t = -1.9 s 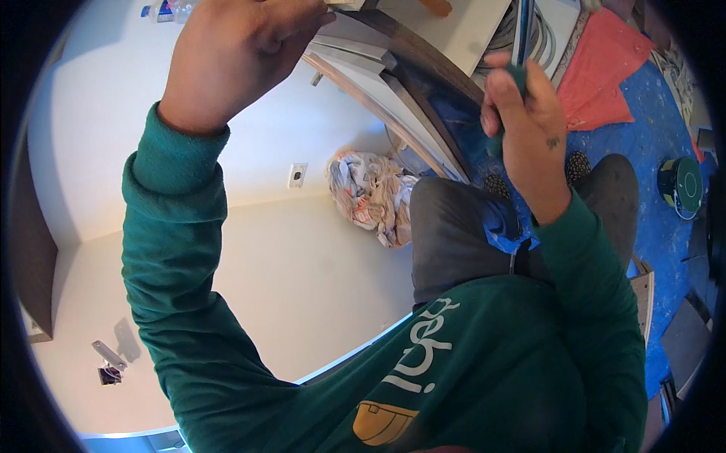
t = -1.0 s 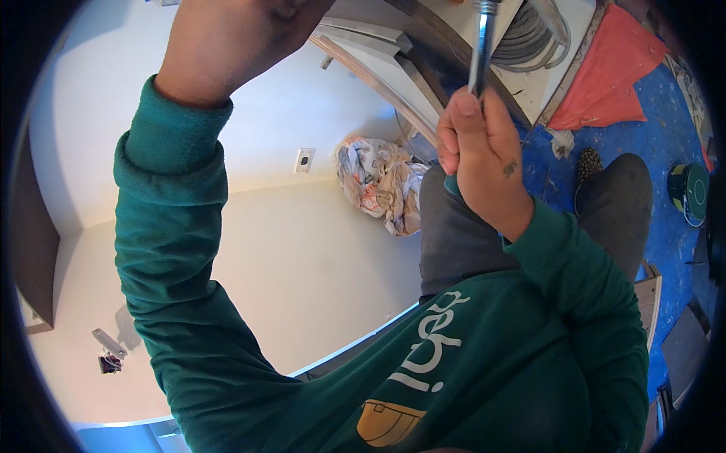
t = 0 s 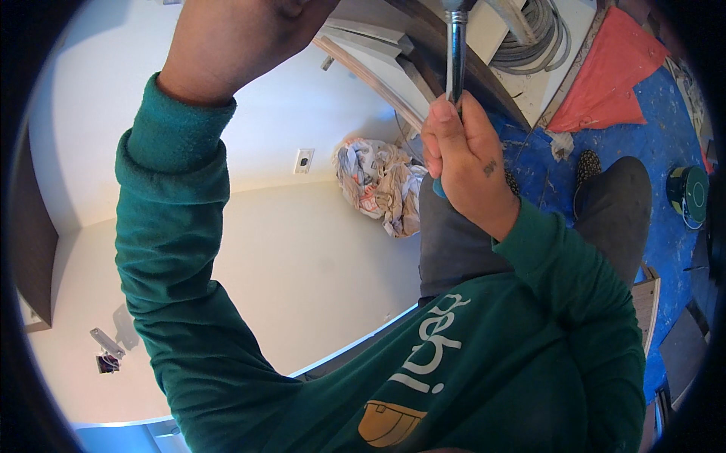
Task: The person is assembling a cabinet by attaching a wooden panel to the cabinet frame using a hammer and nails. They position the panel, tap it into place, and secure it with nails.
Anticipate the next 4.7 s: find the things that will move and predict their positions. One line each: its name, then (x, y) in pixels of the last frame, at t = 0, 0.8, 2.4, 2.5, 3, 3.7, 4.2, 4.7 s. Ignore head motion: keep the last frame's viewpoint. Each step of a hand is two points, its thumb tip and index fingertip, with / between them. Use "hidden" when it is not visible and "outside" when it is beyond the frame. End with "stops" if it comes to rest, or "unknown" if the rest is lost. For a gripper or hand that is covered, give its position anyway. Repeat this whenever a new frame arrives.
claw hammer with green grip: (455, 77) (467, 83) (474, 90) (473, 87) (481, 83) (466, 78) (472, 75) (462, 74)

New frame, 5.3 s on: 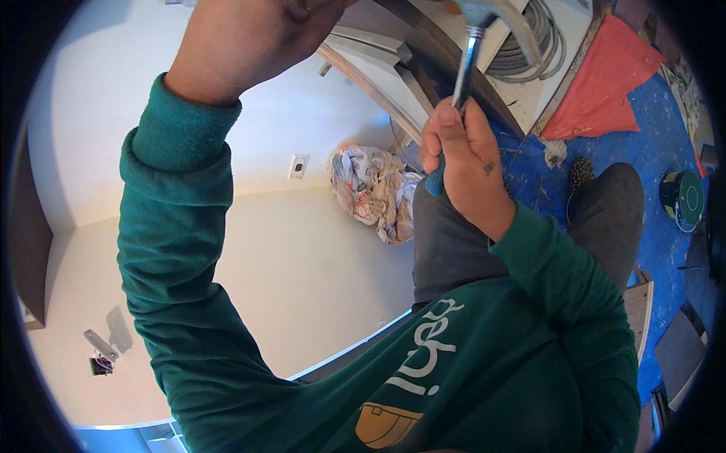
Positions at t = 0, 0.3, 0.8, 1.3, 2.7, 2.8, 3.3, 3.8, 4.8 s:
claw hammer with green grip: (464, 82) (484, 79) (561, 126) (576, 124) hidden hidden outside hidden (676, 168)
snap-off utility knife blade: hidden outside hidden hidden (309, 124) (358, 164) (392, 186) (373, 210) (424, 181)
left hand: outside/(329, 1) outside/(337, 0) outside unknown
right hand: (441, 107)/(432, 131) (461, 107)/(454, 127) (544, 139)/(534, 154) (556, 129)/(548, 147) unknown

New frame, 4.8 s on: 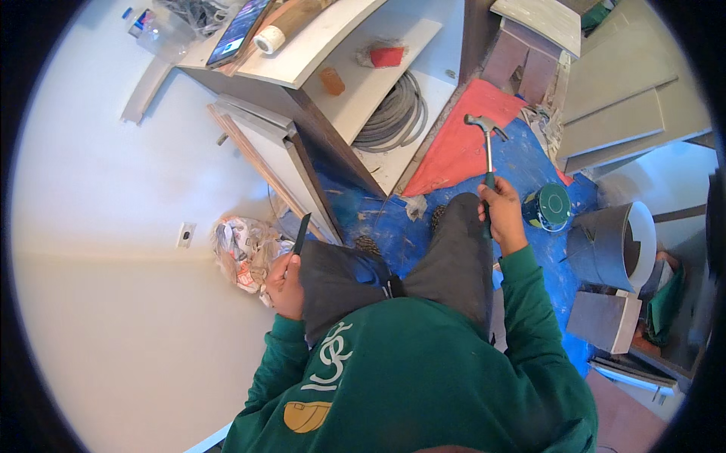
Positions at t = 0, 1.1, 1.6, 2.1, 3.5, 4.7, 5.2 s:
claw hammer with green grip: (489, 168) hidden (339, 102) (339, 102) (339, 102) hidden hidden
snap-off utility knife blade: (301, 236) (299, 255) (292, 224) (333, 184) (378, 167) (338, 88) (310, 89)
left hand: (296, 260)/(295, 255) (294, 273)/(294, 270) (288, 246)/(287, 241) (324, 199)/(324, 182) (310, 115)/(284, 95) (307, 101)/(287, 98) (307, 109)/(282, 101)
right hand: (479, 182)/(480, 182) (362, 104)/(373, 98) (379, 106)/(382, 107) (341, 176)/(344, 189) (374, 169)/(377, 179) (348, 93)/(344, 90) (317, 89)/(311, 86)

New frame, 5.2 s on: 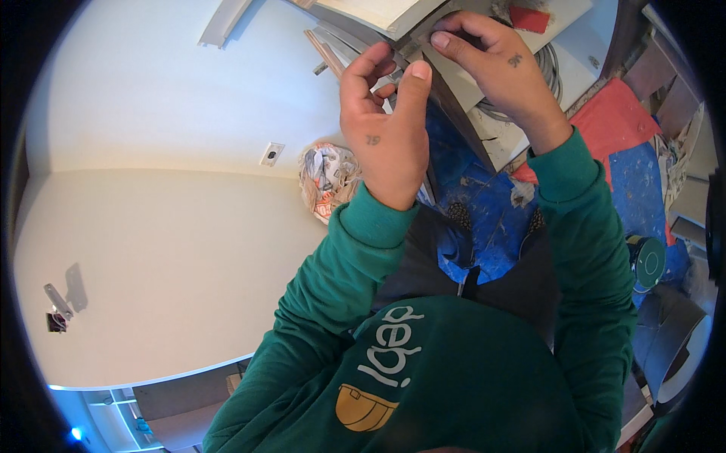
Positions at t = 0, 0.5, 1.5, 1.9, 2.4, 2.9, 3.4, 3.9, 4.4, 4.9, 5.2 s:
right hand: (436, 40)/(429, 33) (432, 37)/(429, 40) (431, 35)/(424, 38) (430, 35)/(422, 43) (434, 30)/(427, 40) (432, 34)/(424, 42) (432, 35)/(430, 49) (429, 36)/(428, 52) (425, 35)/(419, 46) (433, 33)/(426, 35) (428, 38)/(427, 45)

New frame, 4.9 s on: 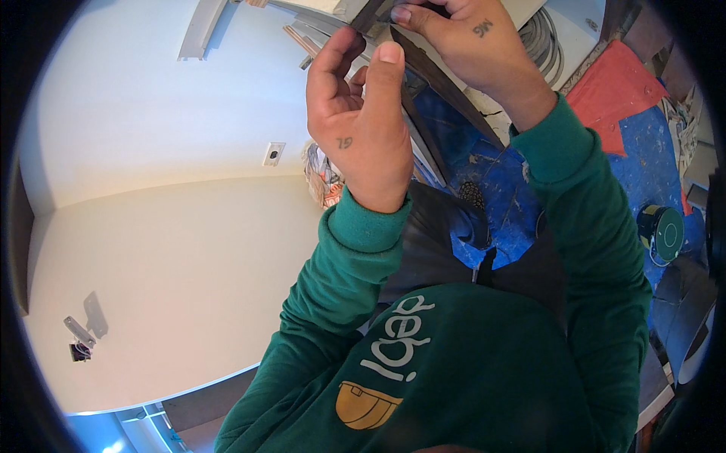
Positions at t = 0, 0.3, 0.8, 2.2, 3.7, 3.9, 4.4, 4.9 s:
snap-off utility knife blade: (388, 12) (389, 14) (390, 14) (386, 12) (387, 18) (395, 10) (418, 21) hidden
right hand: (403, 7)/(397, 12) (400, 14)/(401, 22) (398, 15)/(397, 27) (394, 7)/(396, 17) (413, 19)/(405, 12) (406, 10)/(398, 11) (409, 9)/(399, 6) (415, 9)/(411, 7)

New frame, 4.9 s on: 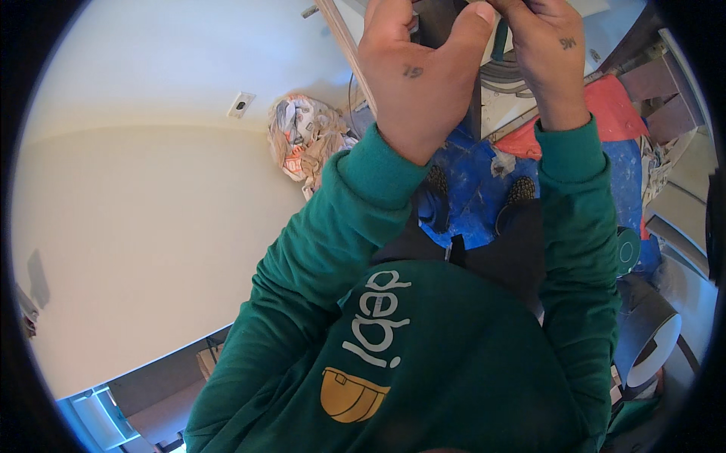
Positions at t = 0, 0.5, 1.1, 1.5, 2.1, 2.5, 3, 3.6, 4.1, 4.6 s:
snap-off utility knife blade: hidden hidden (500, 4) (503, 4) (505, 4) (508, 3) (516, 4) (523, 6) outside outside
left hand: (479, 3)/outside (475, 4)/outside (485, 3)/outside (480, 14)/outside (485, 18)/outside (487, 18)/outside (491, 17)/outside (491, 20)/outside (497, 30)/outside (497, 25)/outside

